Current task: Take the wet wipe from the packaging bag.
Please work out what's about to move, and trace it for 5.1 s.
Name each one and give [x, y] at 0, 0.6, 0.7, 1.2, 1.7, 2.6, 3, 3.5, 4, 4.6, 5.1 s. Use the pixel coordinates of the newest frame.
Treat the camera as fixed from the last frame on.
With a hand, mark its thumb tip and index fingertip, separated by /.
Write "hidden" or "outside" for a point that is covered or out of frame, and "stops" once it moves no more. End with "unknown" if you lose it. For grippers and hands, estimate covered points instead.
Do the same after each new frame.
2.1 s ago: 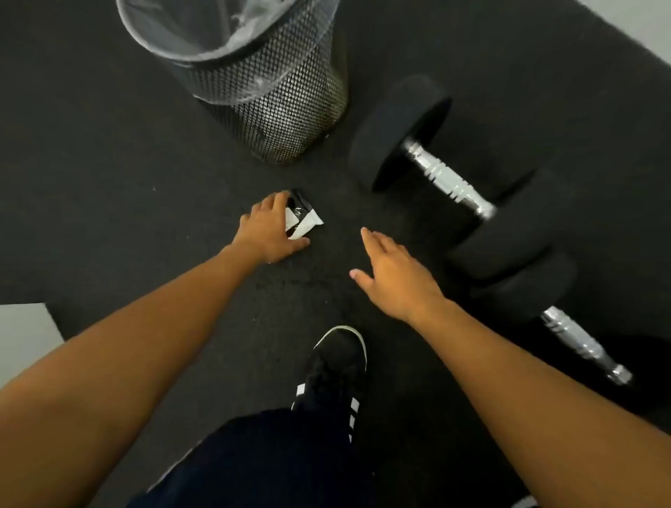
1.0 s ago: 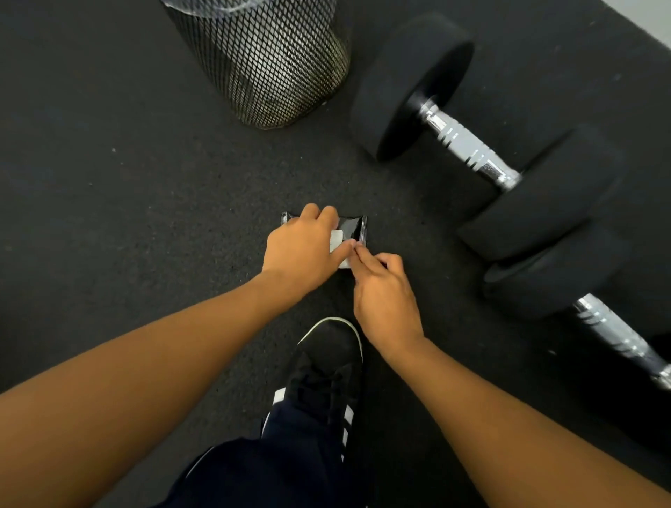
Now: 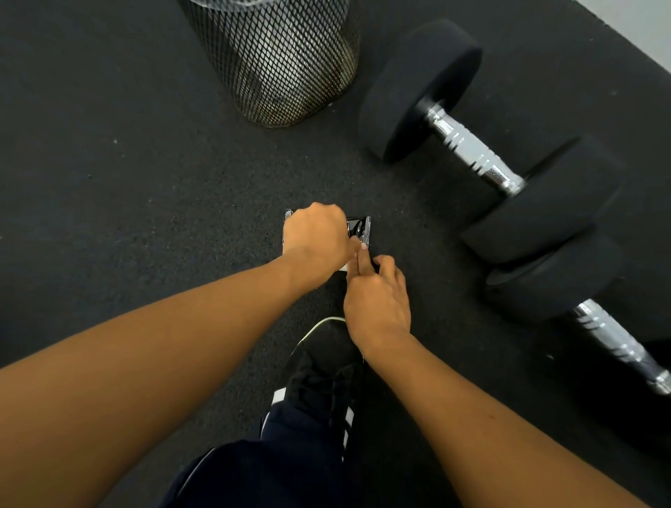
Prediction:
black and white wet wipe packet: [334, 240] [331, 241] [331, 241] [329, 241] [325, 241] [312, 241] [320, 242] [321, 236] [275, 203] [263, 200] [263, 200]
white wet wipe: hidden hidden hidden hidden [324, 242] [314, 237] [335, 205] [353, 214] [355, 227] [347, 228] [348, 235]
left hand: [357, 234]/[331, 237] [355, 232]/[335, 228] [355, 236]/[338, 232] [306, 235]/[300, 251] [293, 233]/[290, 250] [290, 245]/[288, 256] [291, 238]/[289, 252] [322, 276]/[327, 243] [287, 232]/[281, 194] [325, 203]/[323, 194] [339, 241]/[343, 226]
right hand: [356, 279]/[359, 246] [352, 277]/[360, 245] [351, 279]/[360, 247] [353, 280]/[359, 243] [337, 246]/[339, 236] [328, 227]/[322, 234] [349, 210]/[340, 204] [369, 214]/[372, 222] [370, 224]/[373, 234] [365, 226]/[355, 227] [357, 238]/[352, 218]

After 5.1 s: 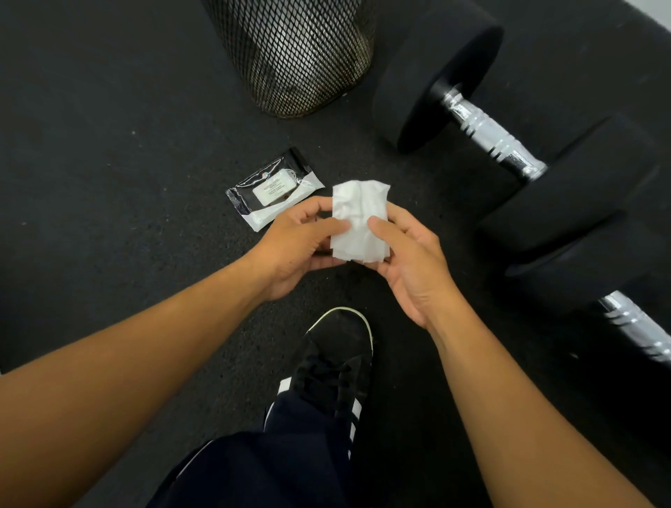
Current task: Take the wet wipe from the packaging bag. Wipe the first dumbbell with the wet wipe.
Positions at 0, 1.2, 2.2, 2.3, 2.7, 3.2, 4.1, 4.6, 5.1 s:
white wet wipe: [360, 221] [460, 217] outside outside outside outside outside outside outside
left hand: [350, 227]/[355, 212] [454, 210]/[446, 183] outside outside outside outside outside outside outside
right hand: [369, 224]/[364, 204] [460, 209]/[453, 194] outside outside outside outside outside outside outside

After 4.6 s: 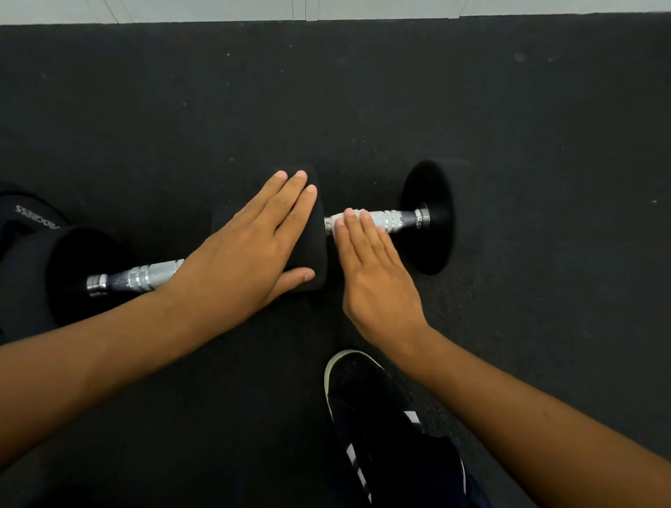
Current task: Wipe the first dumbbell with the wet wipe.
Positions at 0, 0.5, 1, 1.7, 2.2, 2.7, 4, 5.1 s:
white wet wipe: [354, 217] [366, 214] [368, 211] [346, 210] [348, 210] [347, 211] [357, 264] [383, 216]
left hand: [308, 271]/[303, 186] [308, 271]/[303, 185] [307, 269]/[301, 184] [308, 269]/[302, 185] [309, 272]/[303, 186] [308, 272]/[303, 186] [345, 272]/[339, 262] [387, 239]/[375, 217]
right hand: [357, 266]/[346, 219] [368, 257]/[359, 207] [362, 239]/[354, 210] [347, 252]/[331, 209] [342, 250]/[331, 210] [337, 253]/[327, 211] [372, 260]/[356, 245] [451, 202]/[452, 164]

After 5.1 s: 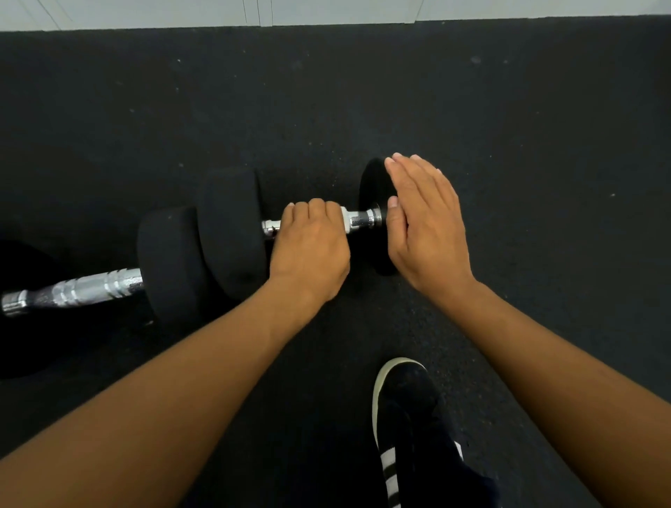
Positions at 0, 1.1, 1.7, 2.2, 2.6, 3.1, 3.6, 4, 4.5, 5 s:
white wet wipe: [333, 217] hidden [364, 215] [358, 227] [345, 203] [351, 216] [338, 215] [300, 246] [266, 236] [299, 258]
left hand: [339, 240]/[327, 218] [370, 241]/[364, 195] [363, 228]/[352, 212] [361, 264]/[370, 214] [346, 206]/[330, 214] [357, 249]/[362, 197] [324, 231]/[323, 207] [284, 234]/[288, 243] [259, 221]/[273, 216] [243, 216]/[258, 193]
right hand: [397, 199]/[397, 161] [398, 195]/[396, 160] [399, 194]/[396, 158] [398, 197]/[396, 160] [399, 191]/[395, 156] [399, 193]/[396, 157] [398, 197]/[397, 161] [393, 199]/[392, 162] [288, 247]/[275, 227] [315, 270]/[306, 247]

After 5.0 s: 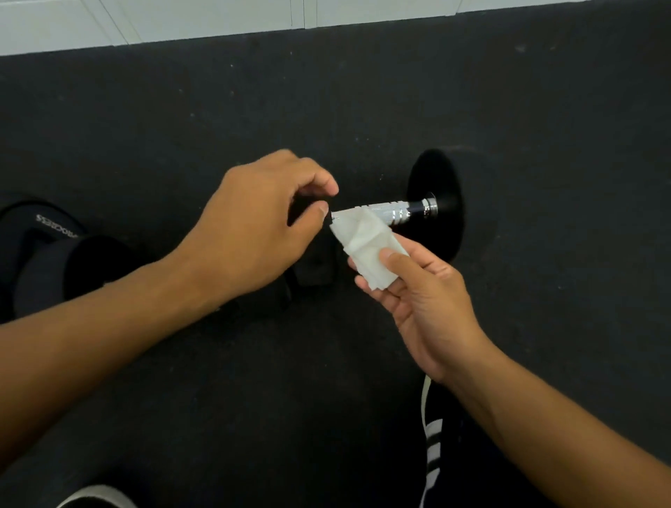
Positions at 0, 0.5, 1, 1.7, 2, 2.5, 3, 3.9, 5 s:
white wet wipe: [368, 245] [353, 256] [356, 242] [370, 230] [389, 228] [401, 224] [391, 179] [377, 202] [387, 215]
left hand: [324, 205]/[336, 183] [327, 242]/[313, 164] [326, 243]/[315, 164] [327, 242]/[314, 163] [326, 242]/[313, 164] [327, 243]/[314, 164] [327, 244]/[311, 169] [325, 247]/[312, 173] [385, 222]/[379, 206]
right hand: [384, 255]/[374, 234] [361, 263]/[356, 247] [363, 249]/[358, 231] [381, 245]/[377, 222] [394, 242]/[391, 216] [404, 229]/[406, 207] [414, 218]/[393, 176] [394, 230]/[380, 195] [402, 214]/[405, 172]

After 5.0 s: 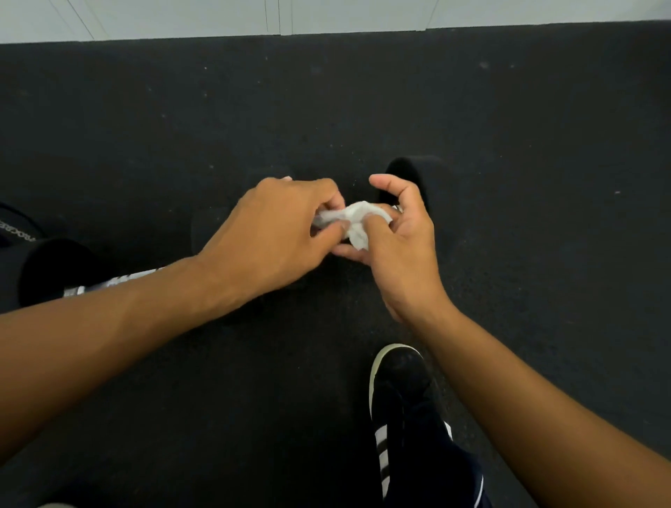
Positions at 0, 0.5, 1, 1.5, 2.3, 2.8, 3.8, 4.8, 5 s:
white wet wipe: [355, 221] [336, 197] [333, 202] [330, 207] hidden hidden [375, 223] [371, 215] hidden
left hand: [352, 228]/[347, 213] [338, 213]/[336, 207] [339, 158]/[346, 127] [349, 225]/[351, 182] [352, 217]/[336, 188] [365, 220]/[355, 195] [364, 237]/[373, 186] [358, 234]/[376, 189] [327, 235]/[322, 203]
right hand: [370, 220]/[373, 180] [407, 211]/[395, 186] [405, 200]/[396, 179] [406, 202]/[395, 186] [405, 198]/[393, 185] [406, 201]/[395, 189] [417, 190]/[421, 160] [420, 193]/[420, 161] [419, 196]/[419, 164]

